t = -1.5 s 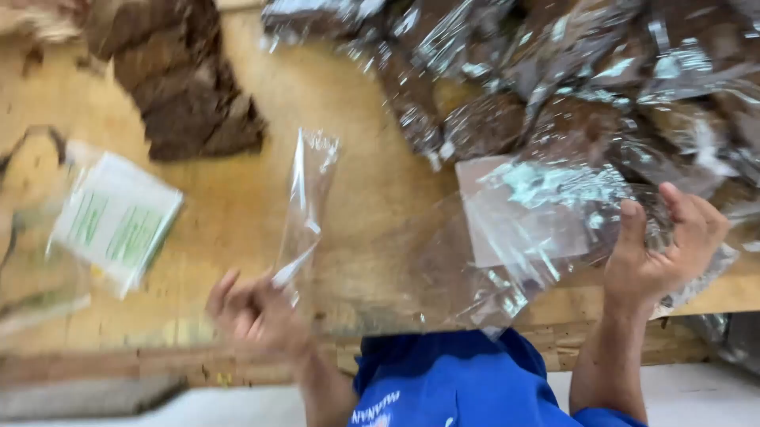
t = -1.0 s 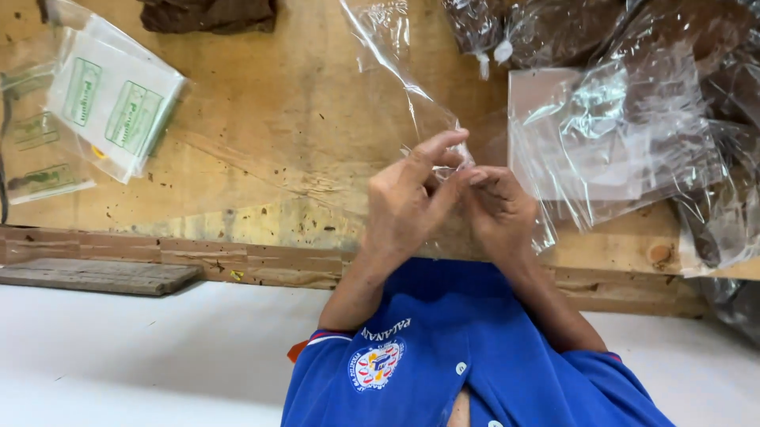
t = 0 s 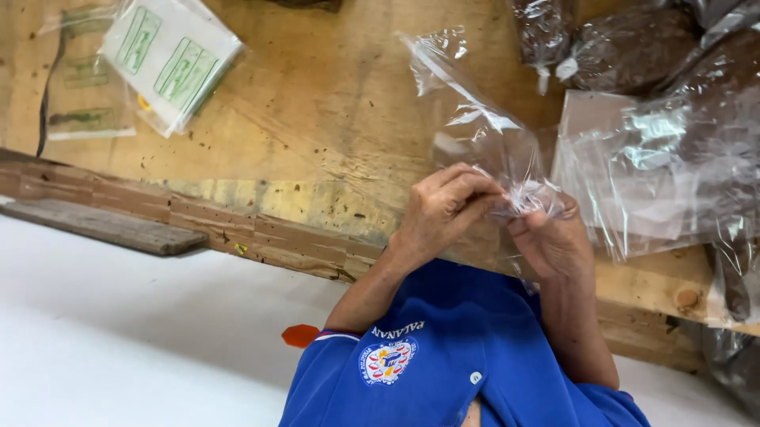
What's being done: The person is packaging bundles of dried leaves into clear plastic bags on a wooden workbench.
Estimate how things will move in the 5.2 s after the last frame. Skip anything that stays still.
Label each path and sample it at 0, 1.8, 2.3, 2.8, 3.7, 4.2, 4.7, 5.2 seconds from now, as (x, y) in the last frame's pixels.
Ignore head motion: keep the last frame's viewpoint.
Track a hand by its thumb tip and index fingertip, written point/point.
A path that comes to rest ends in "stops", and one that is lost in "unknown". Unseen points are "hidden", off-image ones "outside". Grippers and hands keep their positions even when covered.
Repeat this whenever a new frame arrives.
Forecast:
clear plastic bag: (481, 125) (540, 136) (464, 104) (466, 106) (411, 125) (387, 64) (361, 62) (378, 66)
bundle of dried brown leaves: hidden hidden (380, 99) (373, 121) (414, 178) (393, 162) (382, 154) (377, 166)
right hand: (520, 212)/(523, 204) (593, 158)/(604, 154) (420, 120)/(434, 82) (408, 127)/(423, 90) (413, 147)/(375, 114) (432, 122)/(423, 104) (410, 155)/(418, 142) (412, 154)/(426, 106)

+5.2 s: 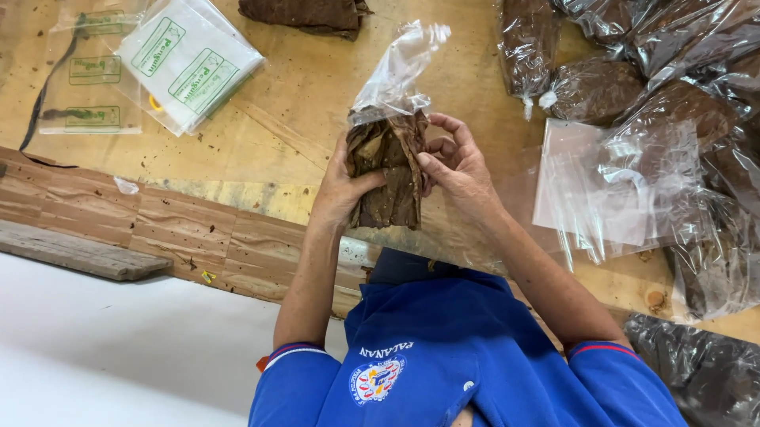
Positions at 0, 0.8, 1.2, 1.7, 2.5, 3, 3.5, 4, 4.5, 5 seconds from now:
clear plastic bag: (395, 77) (407, 89) (409, 113) (411, 110) (401, 127) (401, 128) (408, 128) (430, 123) (361, 85) (391, 115)
bundle of dried brown leaves: (387, 166) (388, 184) (384, 190) (407, 193) (393, 198) (400, 195) (396, 190) (402, 168) (364, 145) (381, 144)
left hand: (397, 175)/(365, 119) (409, 194)/(373, 141) (393, 194)/(378, 154) (429, 198)/(387, 153) (355, 191)/(358, 185) (418, 273)/(377, 196) (427, 243)/(423, 200) (370, 207)/(360, 170) (322, 165)/(337, 151) (372, 166)/(368, 158)
right hand: (422, 154)/(433, 116) (413, 145)/(425, 126) (432, 193)/(435, 188) (416, 192)/(436, 158) (402, 191)/(413, 179) (417, 191)/(423, 187) (416, 195)/(422, 190) (373, 212)/(380, 208) (385, 170)/(410, 123) (417, 143)/(421, 129)

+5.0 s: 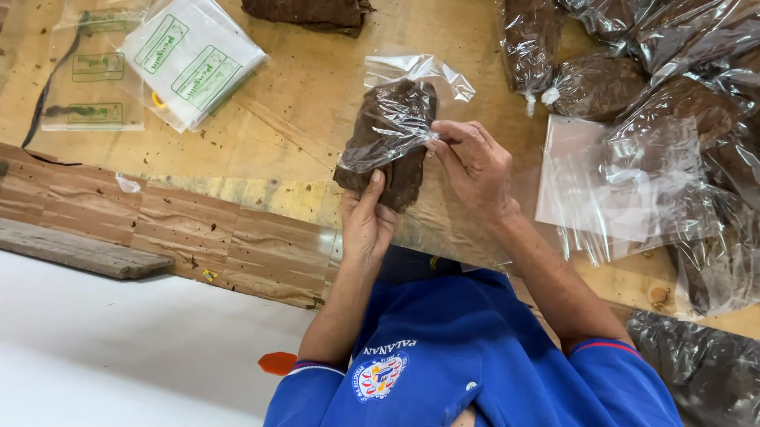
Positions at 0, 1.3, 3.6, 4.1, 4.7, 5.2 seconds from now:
clear plastic bag: (398, 113) (520, 180) (526, 8) (509, 57) (446, 96) (476, 76)
bundle of dried brown leaves: (387, 142) (498, 153) (477, 32) (461, 91) (436, 119) (445, 116)
left hand: (379, 164)/(374, 156) (447, 89)/(446, 108) unknown
right hand: (424, 140)/(428, 127) (468, 101)/(468, 90) outside outside (438, 100)/(447, 84) (464, 68)/(463, 75)

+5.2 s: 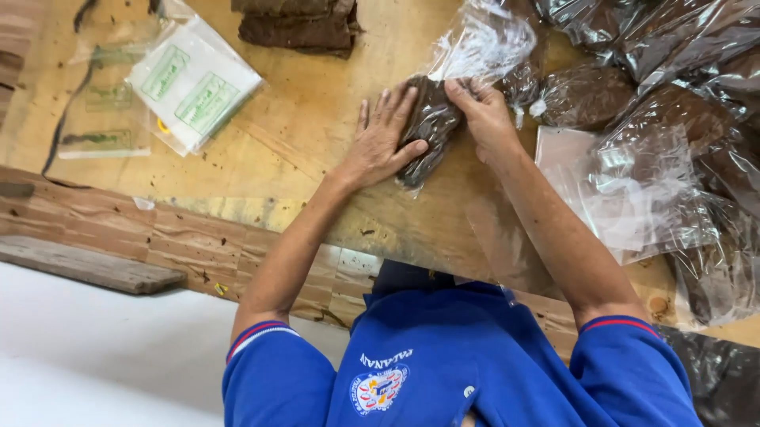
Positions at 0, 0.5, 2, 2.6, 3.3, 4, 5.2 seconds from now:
clear plastic bag: (457, 89) (476, 127) (444, 164) (469, 180) (439, 231) (458, 107) (437, 143)
bundle of dried brown leaves: (430, 128) (436, 151) (442, 206) (478, 195) (427, 239) (450, 130) (443, 155)
left hand: (426, 142)/(414, 87) (505, 114)/(501, 91) (471, 96)/(470, 84) (417, 111)/(469, 100) (499, 225)/(527, 200) (472, 119)/(464, 99) (390, 101)/(391, 90)
right hand: (445, 82)/(446, 88) (437, 147)/(441, 71) (413, 165)/(411, 163) (446, 175)/(465, 183) (514, 244)/(496, 225) (471, 89)/(468, 86) (446, 153)/(453, 84)

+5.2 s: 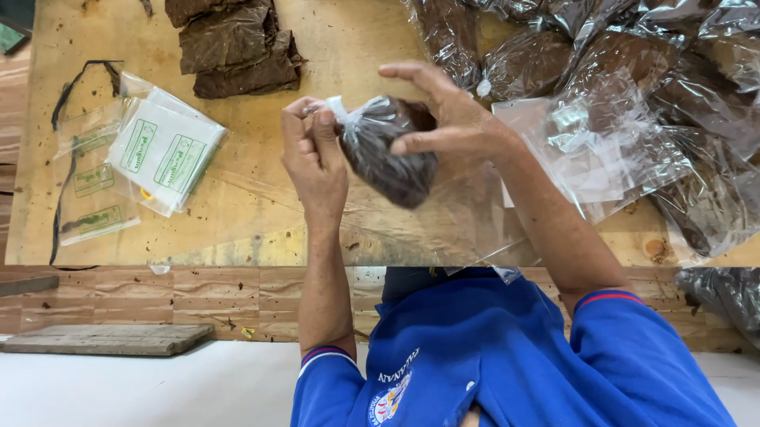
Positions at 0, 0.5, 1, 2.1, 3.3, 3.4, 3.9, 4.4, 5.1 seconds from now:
clear plastic bag: (380, 142) (394, 75) hidden hidden hidden hidden hidden hidden hidden
bundle of dried brown leaves: (389, 152) (403, 94) hidden hidden hidden hidden hidden hidden hidden
clear plastic bag: hidden hidden hidden (486, 190) (458, 169) (443, 178) (415, 174) (424, 188) (408, 194)
left hand: (324, 115)/(324, 105) (229, 167)/(221, 154) (338, 214)/(338, 205) (461, 238)/(448, 230) (431, 223)/(418, 206) (396, 212)/(384, 202) (373, 134)/(363, 131) (456, 145)/(442, 142) (452, 147)/(434, 147)
right hand: (389, 149)/(380, 83) (417, 74)/(417, 57) unknown

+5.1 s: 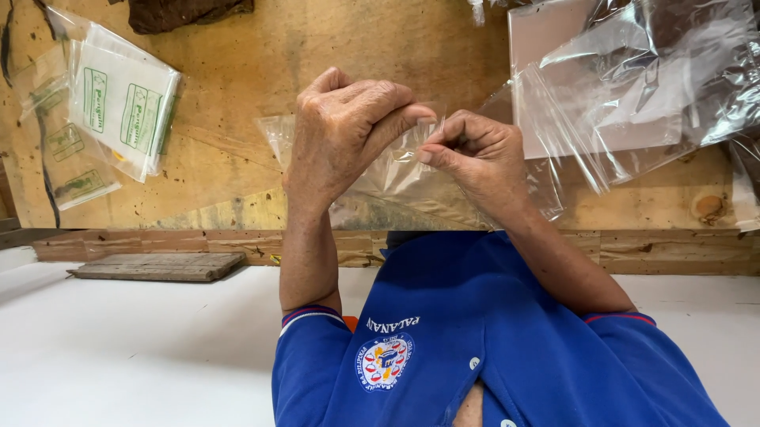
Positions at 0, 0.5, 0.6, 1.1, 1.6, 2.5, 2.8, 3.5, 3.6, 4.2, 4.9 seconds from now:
clear plastic bag: (380, 172) (373, 180) (373, 180) (378, 175) (372, 178) (376, 185) (373, 184) (340, 149) (327, 152) (327, 170) (369, 165)
left hand: (429, 113)/(408, 110) (423, 115)/(407, 117) (423, 114)/(410, 117) (410, 116)/(393, 113) (391, 116)/(379, 115) (396, 115)/(383, 117) (397, 116)/(384, 116) (414, 187)/(396, 169) (406, 173)/(388, 155) (392, 170)/(391, 172) (323, 177)/(328, 173)
right hand: (417, 149)/(429, 150) (421, 145)/(432, 140) (418, 143)/(432, 144) (438, 158)/(431, 150) (423, 160)/(436, 174) (480, 137)/(425, 145) (411, 168)/(423, 162) (415, 162)/(429, 159) (407, 166)/(408, 159) (408, 192)/(418, 179) (464, 160)/(465, 159)

